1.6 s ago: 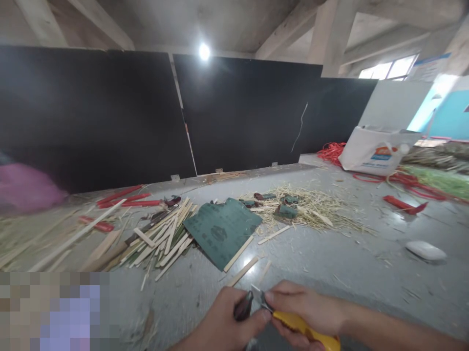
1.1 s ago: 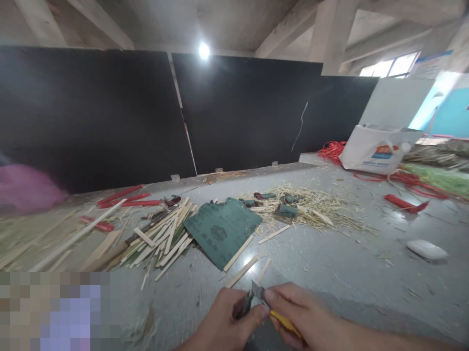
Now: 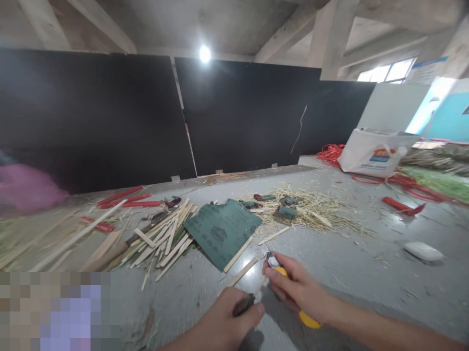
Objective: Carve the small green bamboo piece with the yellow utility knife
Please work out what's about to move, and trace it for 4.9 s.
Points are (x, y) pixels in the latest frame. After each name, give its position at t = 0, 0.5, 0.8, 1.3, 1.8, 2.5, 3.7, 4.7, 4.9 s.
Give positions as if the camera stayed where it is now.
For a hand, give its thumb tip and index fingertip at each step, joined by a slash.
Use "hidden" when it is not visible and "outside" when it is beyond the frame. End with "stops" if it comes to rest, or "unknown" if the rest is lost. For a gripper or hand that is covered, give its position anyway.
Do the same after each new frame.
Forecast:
yellow utility knife: (289, 288) (288, 315) (291, 325) (286, 304) (290, 320) (293, 291) (290, 319) stops
left hand: (265, 307)/(248, 318) (266, 314)/(248, 323) (275, 325)/(246, 327) (265, 290)/(244, 317) (269, 305)/(243, 322) (268, 303)/(246, 322) (271, 304)/(248, 326) (259, 287)/(236, 346) (262, 294)/(241, 339)
right hand: (263, 268)/(269, 278) (261, 283)/(267, 317) (259, 300)/(277, 333) (266, 267)/(271, 295) (258, 294)/(274, 323) (268, 258)/(272, 272) (258, 288)/(271, 317) (261, 285)/(272, 318) (259, 290)/(273, 329)

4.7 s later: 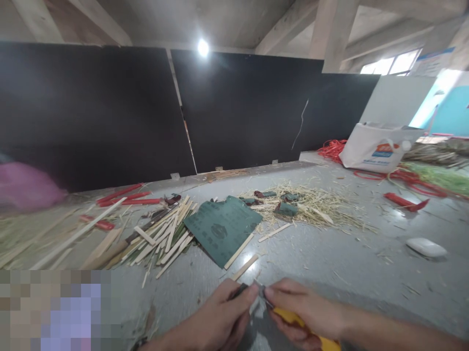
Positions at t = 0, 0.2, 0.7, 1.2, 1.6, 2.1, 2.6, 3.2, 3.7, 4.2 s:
yellow utility knife: (290, 317) (291, 318) (290, 327) (297, 290) (288, 285) (287, 286) (286, 284) (291, 288) (291, 317) (283, 322)
small green bamboo piece: (252, 286) (252, 287) (253, 299) (254, 294) (257, 294) (256, 295) (257, 293) (257, 289) stops
left hand: (260, 284)/(237, 342) (263, 291)/(242, 335) (271, 312)/(247, 336) (270, 300)/(250, 324) (273, 308)/(250, 331) (267, 326)/(245, 320) (268, 318)/(250, 321) (268, 314)/(250, 314) (268, 314)/(249, 316) (273, 304)/(250, 327)
right hand: (261, 282)/(273, 314) (259, 287)/(273, 325) (260, 297)/(279, 338) (272, 248)/(276, 273) (263, 278)/(266, 285) (261, 278)/(267, 285) (260, 276)/(267, 283) (269, 259)/(274, 279) (260, 287)/(277, 324) (260, 288)/(271, 321)

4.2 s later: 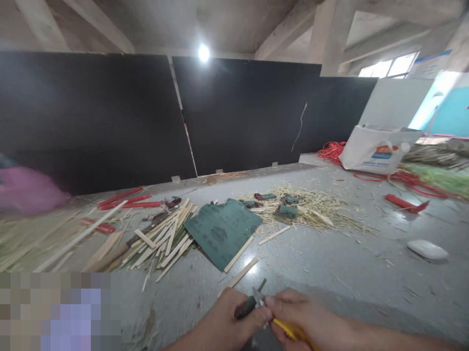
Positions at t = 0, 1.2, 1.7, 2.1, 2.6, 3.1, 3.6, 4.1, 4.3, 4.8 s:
yellow utility knife: (284, 327) (290, 320) (287, 324) (282, 322) (278, 317) (287, 306) (289, 317) (281, 319) (280, 320) (300, 287)
left hand: (273, 308)/(251, 331) (270, 307)/(245, 323) (269, 304)/(248, 325) unknown
right hand: (261, 291)/(272, 326) (261, 292)/(280, 327) (259, 286)/(272, 318) (262, 284)/(267, 319) (266, 277)/(266, 315) (261, 270)/(269, 302) (257, 286)/(277, 329) (263, 283)/(267, 322) (265, 281)/(270, 322) (285, 249)/(282, 275)

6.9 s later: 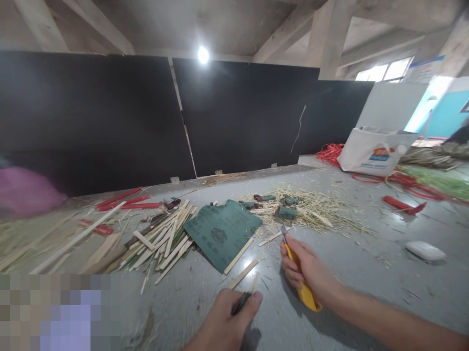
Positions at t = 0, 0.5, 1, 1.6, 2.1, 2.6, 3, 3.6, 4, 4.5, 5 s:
yellow utility knife: (297, 273) (289, 318) (292, 323) (278, 316) (280, 306) (278, 311) (295, 294) (292, 288) (287, 296) (292, 324) (286, 323)
small green bamboo piece: (251, 290) (251, 289) (251, 288) (251, 291) (246, 280) (251, 287) (251, 288) (252, 288) (253, 291) (252, 296) (251, 295)
right hand: (281, 233)/(282, 255) (257, 289)/(268, 318) (259, 293)/(271, 321) (262, 283)/(266, 317) (256, 273)/(262, 300) (263, 284)/(263, 310) (276, 245)/(278, 265) (265, 267)/(276, 285) (263, 277)/(276, 304) (260, 301)/(275, 331) (260, 293)/(267, 324)

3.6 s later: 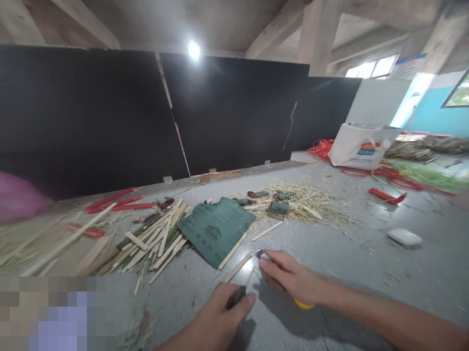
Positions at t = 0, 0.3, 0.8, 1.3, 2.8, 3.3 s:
yellow utility knife: (284, 281) (279, 289) (284, 314) (279, 313) (281, 314) (276, 319)
left hand: (256, 293)/(244, 306) (257, 294)/(243, 312) (262, 310)/(245, 321) (263, 291)/(243, 320) (261, 298)/(241, 316) (264, 298)/(238, 321)
right hand: (258, 262)/(270, 279) (256, 272)/(270, 296) (253, 295)/(268, 322) (253, 287)/(261, 316) stops

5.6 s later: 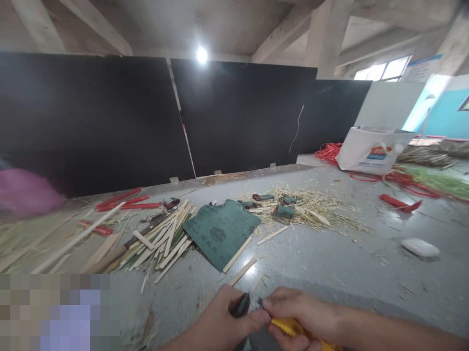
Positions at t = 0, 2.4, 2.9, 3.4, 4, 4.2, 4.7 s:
yellow utility knife: (287, 326) (286, 286) (286, 286) (286, 301) (289, 320) (289, 321) (282, 329)
right hand: (260, 299)/(274, 335) (262, 269)/(264, 277) (260, 268)/(264, 277) (263, 268)/(266, 294) (257, 293)/(272, 327) (258, 291)/(270, 326) (263, 294)/(267, 326)

